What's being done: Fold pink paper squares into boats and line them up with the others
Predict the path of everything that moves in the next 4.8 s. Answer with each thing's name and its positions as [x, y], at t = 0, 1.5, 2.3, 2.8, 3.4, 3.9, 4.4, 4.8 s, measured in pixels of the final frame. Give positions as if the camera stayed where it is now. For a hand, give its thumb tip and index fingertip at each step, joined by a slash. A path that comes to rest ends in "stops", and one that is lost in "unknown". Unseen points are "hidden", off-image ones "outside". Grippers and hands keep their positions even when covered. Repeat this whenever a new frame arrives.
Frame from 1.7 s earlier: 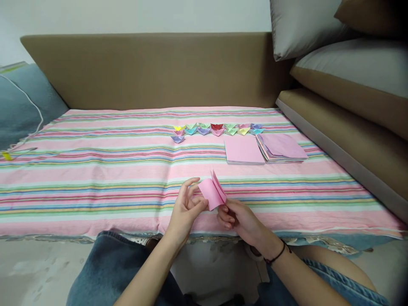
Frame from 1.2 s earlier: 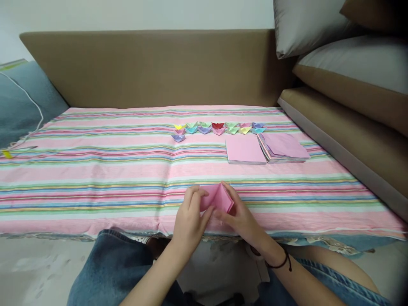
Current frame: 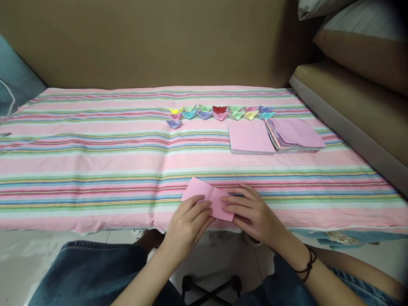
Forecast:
folded pink paper sheet: [209, 199] [207, 195] [204, 193] stops
left hand: [211, 219]/[216, 211] [203, 208]/[211, 196] [216, 219]/[220, 198] [217, 219]/[220, 199] [217, 218]/[220, 198] stops
right hand: [232, 213]/[222, 211] [228, 191]/[235, 200] [228, 191]/[235, 198] [227, 194]/[235, 196] [226, 193]/[235, 194] [226, 194]/[236, 198] [228, 194]/[238, 193] [240, 187]/[244, 189]

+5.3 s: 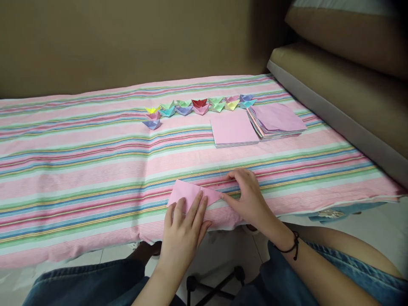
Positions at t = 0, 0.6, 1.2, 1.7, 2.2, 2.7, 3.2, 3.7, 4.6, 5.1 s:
folded pink paper sheet: [192, 196] [193, 196] [193, 196] [192, 196] [193, 197] [192, 197] [190, 198] [195, 204] [206, 229] [202, 233]
left hand: [206, 219]/[208, 198] [207, 220]/[208, 197] [207, 219]/[208, 198] [207, 219]/[208, 198] [218, 227]/[216, 200] [208, 231]/[204, 211] [195, 224]/[196, 215] [195, 215]/[198, 214] [205, 213]/[203, 217] [200, 213]/[197, 218]
right hand: [223, 191]/[227, 182] [218, 194]/[221, 191] [218, 190]/[223, 184] [215, 193]/[204, 191] [215, 194]/[203, 191] [214, 193]/[205, 191] [214, 194]/[205, 191] [212, 203]/[212, 204] [204, 213]/[209, 180] [222, 197]/[228, 166]

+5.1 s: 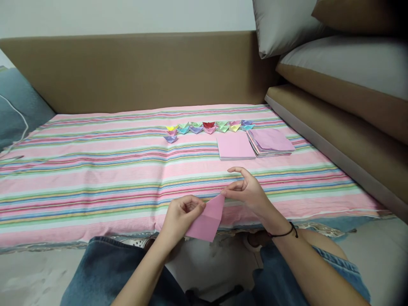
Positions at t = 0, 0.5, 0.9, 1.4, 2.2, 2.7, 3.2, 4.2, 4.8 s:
folded pink paper sheet: [208, 218] [210, 214] [204, 178] [188, 185] [187, 185] [187, 186] [189, 186] [191, 189] [169, 182]
left hand: [207, 203]/[204, 209] [201, 199]/[199, 206] [183, 190]/[180, 174] [201, 201]/[194, 196] [198, 196]/[190, 201] [198, 194]/[192, 202] [198, 193]/[191, 203] [201, 195]/[181, 180] [181, 186]/[164, 177]
right hand: [223, 192]/[229, 172] [229, 186]/[235, 170] [229, 193]/[235, 181] [213, 207]/[213, 191] [213, 196]/[215, 196] [212, 194]/[216, 197] [213, 194]/[218, 198] [207, 205]/[216, 179] [222, 188]/[229, 175]

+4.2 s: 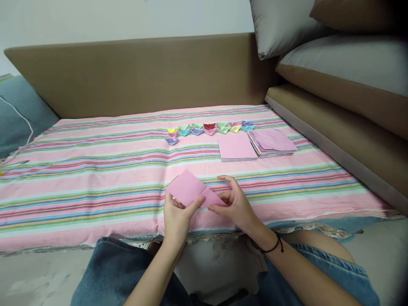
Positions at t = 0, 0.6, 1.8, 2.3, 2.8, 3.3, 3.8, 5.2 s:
folded pink paper sheet: [193, 190] [171, 185] [188, 189] [201, 188] [199, 185] [205, 185] [200, 187] [209, 199]
left hand: [203, 197]/[183, 182] [183, 188]/[166, 179] [198, 195]/[181, 181] [215, 204]/[199, 189] [215, 202]/[200, 190] [199, 194]/[188, 184] [197, 192]/[198, 194] [197, 204]/[198, 194]
right hand: [210, 207]/[219, 180] [224, 189]/[231, 176] [220, 191]/[213, 202] [215, 195]/[223, 205] [215, 195]/[221, 205] [218, 192]/[224, 202] [219, 192]/[215, 199] [223, 194]/[220, 183]

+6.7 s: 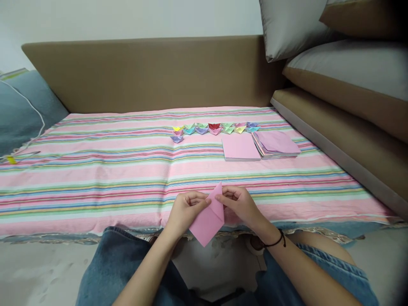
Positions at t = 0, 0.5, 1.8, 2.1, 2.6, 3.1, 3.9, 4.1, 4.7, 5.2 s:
folded pink paper sheet: [209, 217] [212, 221] [213, 217] [217, 220] [208, 212] [203, 207] [222, 181] [211, 184] [211, 198] [211, 198]
left hand: [214, 201]/[212, 201] [217, 204]/[217, 203] [213, 202]/[217, 190] [216, 206]/[220, 187] [208, 199]/[210, 179] [199, 193]/[199, 174] [194, 190]/[189, 168] [216, 204]/[221, 188] [206, 196]/[207, 187] [206, 200]/[203, 184]
right hand: [215, 197]/[218, 201] [221, 190]/[222, 196] [218, 194]/[223, 206] [218, 192]/[224, 205] [217, 197]/[220, 208] [219, 195]/[216, 201] [233, 186]/[227, 189] [226, 200]/[218, 195] [224, 204]/[215, 195] [225, 202]/[219, 203]

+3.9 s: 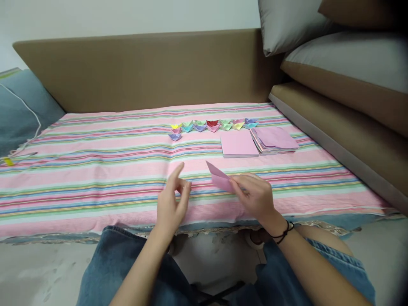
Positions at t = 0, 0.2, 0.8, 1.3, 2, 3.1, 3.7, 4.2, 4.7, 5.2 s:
folded pink paper sheet: [220, 178] [209, 181] [209, 194] [209, 195] [205, 193] [205, 196] [205, 193] [205, 195] [205, 194] [212, 202]
left hand: [192, 187]/[186, 165] [214, 200]/[219, 184] [204, 192]/[205, 184] [205, 197]/[201, 181] [200, 198]/[200, 190] [199, 197]/[199, 191] [190, 213]/[207, 204] [188, 206]/[198, 193] [186, 193]/[193, 183] [212, 218]/[211, 204]
right hand: [231, 183]/[225, 185] [224, 196]/[216, 192] [222, 201]/[212, 192] [223, 199]/[217, 200] [207, 230]/[202, 209] [205, 224]/[202, 212] [205, 223]/[202, 212] [206, 222]/[202, 212] [206, 223]/[202, 213] [225, 221]/[216, 205]

